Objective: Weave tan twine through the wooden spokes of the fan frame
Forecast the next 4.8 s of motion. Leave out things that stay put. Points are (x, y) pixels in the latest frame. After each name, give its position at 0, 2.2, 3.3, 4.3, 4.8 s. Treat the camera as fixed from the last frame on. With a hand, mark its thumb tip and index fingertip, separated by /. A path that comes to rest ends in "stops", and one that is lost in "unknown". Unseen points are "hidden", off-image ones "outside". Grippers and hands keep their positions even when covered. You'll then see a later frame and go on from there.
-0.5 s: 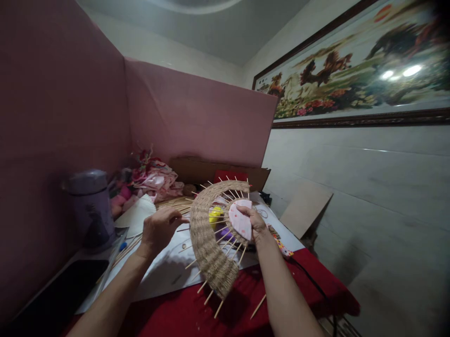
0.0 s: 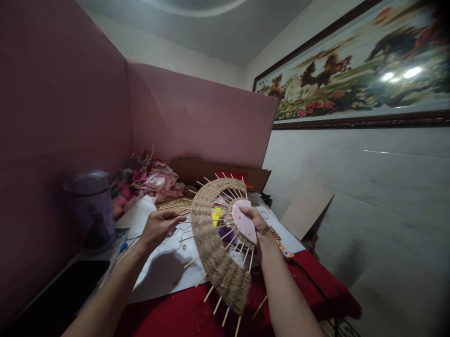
twine-woven fan with wooden spokes: (220, 236) (218, 240) (214, 247) (205, 252) (207, 252)
left hand: (186, 217)/(183, 221) (185, 220)/(184, 220) (181, 219)/(175, 221) (176, 225)/(162, 227) (178, 225)/(169, 228)
right hand: (238, 209)/(235, 208) (237, 209)/(230, 209) (231, 224)/(227, 224) (229, 223)/(226, 230) (230, 232)/(229, 230)

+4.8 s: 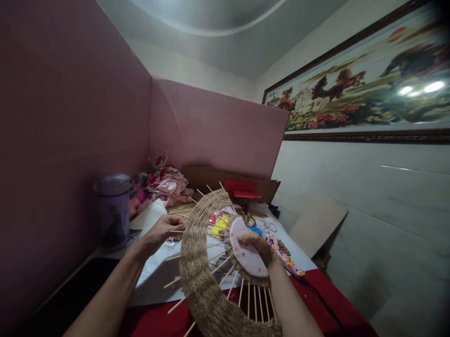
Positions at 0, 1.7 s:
twine-woven fan with wooden spokes: (216, 259) (235, 303)
left hand: (190, 230)/(181, 232) (201, 246)/(192, 243)
right hand: (239, 241)/(238, 239) (258, 274)/(257, 271)

